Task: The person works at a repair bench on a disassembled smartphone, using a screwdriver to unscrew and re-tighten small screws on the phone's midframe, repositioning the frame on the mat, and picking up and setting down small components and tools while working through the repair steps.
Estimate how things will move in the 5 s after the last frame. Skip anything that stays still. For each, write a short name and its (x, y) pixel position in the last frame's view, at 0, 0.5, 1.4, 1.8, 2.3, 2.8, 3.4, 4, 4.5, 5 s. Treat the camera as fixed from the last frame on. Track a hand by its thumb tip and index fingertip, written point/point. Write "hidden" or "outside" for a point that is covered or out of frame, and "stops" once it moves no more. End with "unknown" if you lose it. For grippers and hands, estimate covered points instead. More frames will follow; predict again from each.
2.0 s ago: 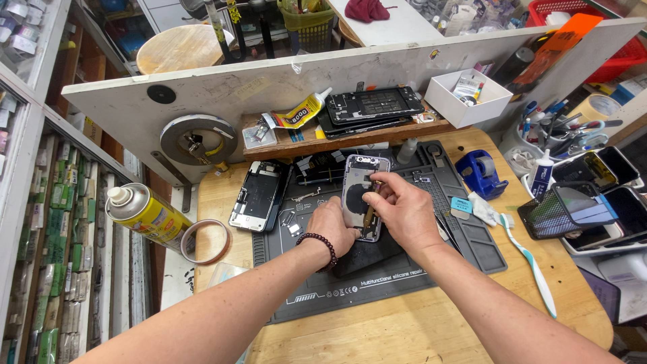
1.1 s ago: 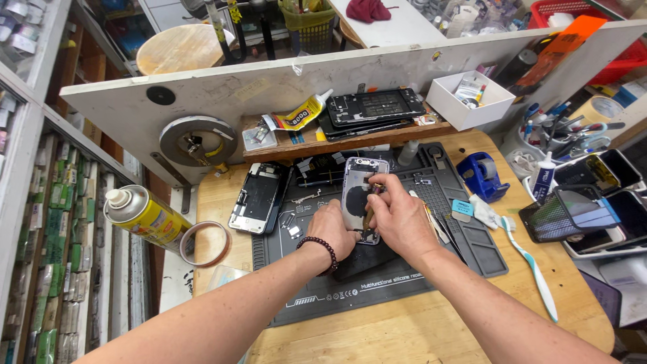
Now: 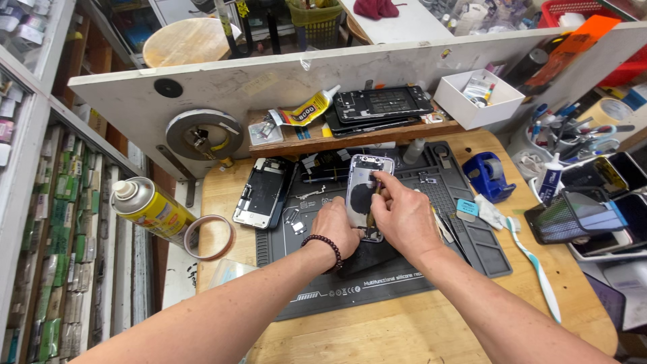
copper-gold precision screwdriver: (372, 213) (373, 212) (376, 213) (375, 214) (374, 214) (412, 205) (415, 197) (471, 205) (455, 219) (444, 217)
left hand: (361, 234)/(344, 213) (361, 233)/(344, 215) (362, 234)/(347, 216) (363, 233)/(346, 213) (363, 234)/(346, 214) (366, 233)/(354, 222) (374, 227)/(362, 212) (375, 232)/(363, 224) (370, 233)/(359, 218) (368, 234)/(355, 218)
right hand: (374, 196)/(375, 175) (374, 193)/(376, 174) (379, 195)/(382, 176) (378, 196)/(379, 178) (377, 203)/(378, 176) (418, 197)/(431, 176) (422, 198)/(409, 200) (460, 207)/(466, 196) (453, 235)/(457, 218) (449, 230)/(449, 218)

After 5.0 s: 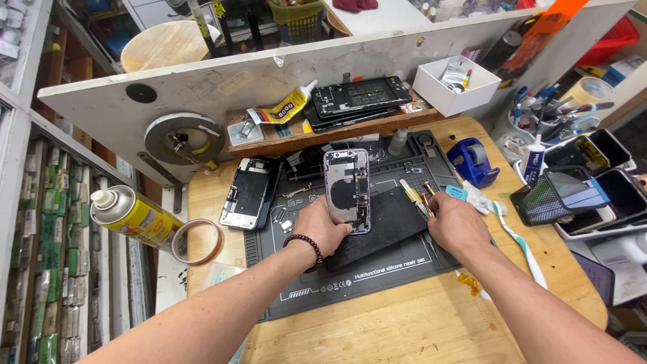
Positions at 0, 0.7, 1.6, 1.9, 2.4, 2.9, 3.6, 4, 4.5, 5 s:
copper-gold precision screwdriver: (428, 205) (431, 206) (432, 203) (431, 204) (432, 204) (432, 204) (442, 189) (438, 191) (434, 217) (434, 217)
gold precision screwdriver with purple top: (430, 191) (430, 191) (430, 191) (430, 191) (430, 191) (430, 191) (430, 191) (432, 192) (435, 192) (428, 163)
right hand: (432, 218)/(432, 206) (435, 230)/(438, 221) (439, 220)/(446, 211) (438, 221)/(443, 213) (434, 220)/(440, 212) (435, 214)/(436, 202) (441, 190)/(440, 186) (437, 192)/(435, 190) (433, 204)/(446, 196) (418, 167)/(431, 147)

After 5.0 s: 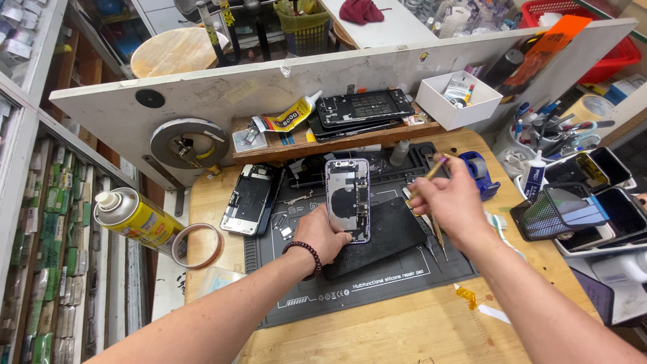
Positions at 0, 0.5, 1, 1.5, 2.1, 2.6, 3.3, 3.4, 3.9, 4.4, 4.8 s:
purple smartphone midframe: (348, 200) (348, 202) (348, 205) (344, 201) (344, 202) (344, 204) (344, 203) (344, 203) (345, 203) (344, 202) (299, 212)
gold precision screwdriver with purple top: (429, 176) (367, 211) (367, 217) (366, 213) (361, 213) (349, 220) (356, 219) (356, 219) (359, 218) (354, 210) (392, 178)
left hand: (349, 238)/(336, 221) (345, 240)/(334, 229) (345, 240)/(333, 231) (348, 240)/(333, 224) (346, 240)/(332, 225) (346, 240)/(330, 226) (345, 240)/(328, 224) (345, 241)/(329, 224) (344, 241)/(328, 225) (339, 233)/(338, 224) (296, 237)/(300, 238)
right hand: (419, 179)/(433, 160) (360, 218)/(374, 184) (362, 225)/(374, 195) (361, 219)/(373, 186) (356, 216)/(363, 183) (348, 198)/(346, 182) (353, 198)/(359, 187) (354, 205)/(360, 187) (358, 204)/(363, 188) (351, 220)/(351, 189) (394, 168)/(414, 150)

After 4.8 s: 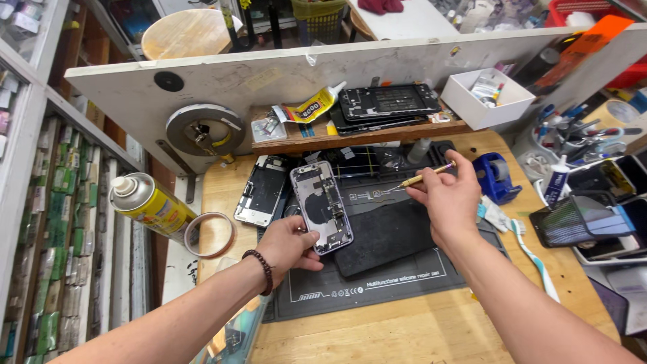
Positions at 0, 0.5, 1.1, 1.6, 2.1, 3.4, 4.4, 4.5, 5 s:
purple smartphone midframe: (321, 207) (316, 212) (355, 217) (381, 226) stops
gold precision screwdriver with purple top: (420, 178) (373, 172) (409, 178) (424, 202) (419, 205) (414, 177) (415, 175) (415, 176) (428, 191)
left hand: (317, 233)/(321, 234) (315, 236)/(320, 237) (350, 237)/(351, 242) (363, 245)/(354, 225) (373, 231)/(360, 218) (382, 205)/(376, 208) (382, 204)/(375, 208) (383, 204)/(376, 208) (351, 218)/(349, 213)
right hand: (424, 168)/(444, 150) (372, 166)/(384, 147) (416, 169)/(432, 157) (429, 190)/(442, 186) (424, 191)/(433, 191) (415, 171)/(444, 152) (410, 173)/(441, 145) (410, 173)/(441, 147) (428, 184)/(459, 168)

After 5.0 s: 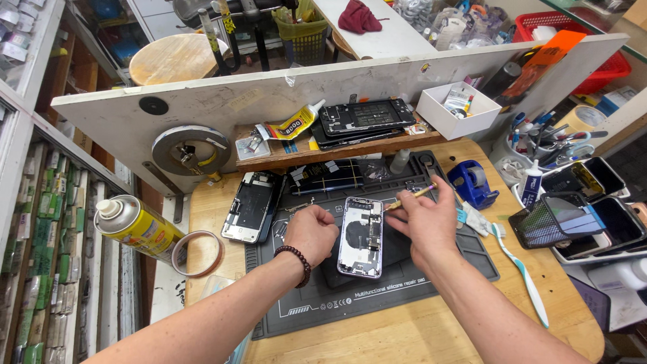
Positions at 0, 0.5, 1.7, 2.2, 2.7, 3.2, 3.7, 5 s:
purple smartphone midframe: (361, 237) (365, 237) (357, 201) (357, 201) (355, 202) (356, 201) (355, 201) (358, 245)
gold precision screwdriver with purple top: (404, 200) (405, 216) (378, 209) (375, 210) (374, 212) (378, 203) (379, 199) (382, 206)
left hand: (333, 229)/(331, 225) (348, 231)/(342, 237) (346, 224)/(343, 211) (344, 224)/(344, 210) (345, 224)/(344, 211) (348, 226)/(345, 212) (345, 228)/(339, 201) (356, 230)/(350, 231)
right hand: (403, 193)/(432, 177) (403, 213)/(428, 200) (371, 216)/(387, 183) (367, 218)/(382, 183) (369, 220)/(384, 186) (375, 200)/(399, 178) (376, 197)/(401, 177) (379, 202)/(403, 182)

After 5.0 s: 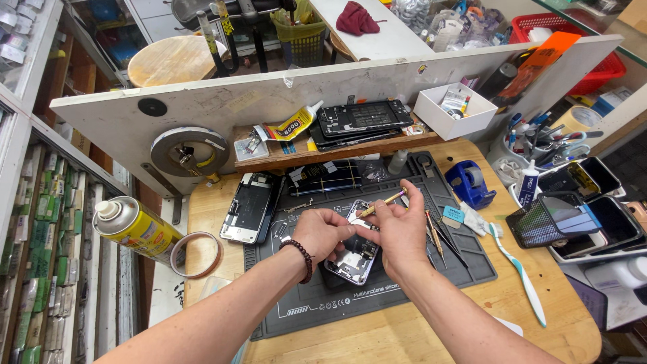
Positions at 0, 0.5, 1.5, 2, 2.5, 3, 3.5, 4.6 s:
gold precision screwdriver with purple top: (380, 205) (381, 206) (380, 205) (383, 206) (386, 206) (384, 206) (381, 205) (393, 208)
left hand: (354, 229)/(348, 231) (356, 230)/(350, 231) (357, 232)/(349, 234) (359, 231)/(350, 234) (362, 234)/(351, 235) (357, 232)/(349, 235) (356, 234)/(348, 236) (331, 230)/(330, 230)
right hand: (377, 202)/(400, 182) (380, 203)/(401, 183) (377, 203)/(398, 179) (381, 203)/(402, 183) (385, 202)/(407, 183) (383, 203)/(404, 183) (380, 203)/(400, 177) (393, 205)/(415, 180)

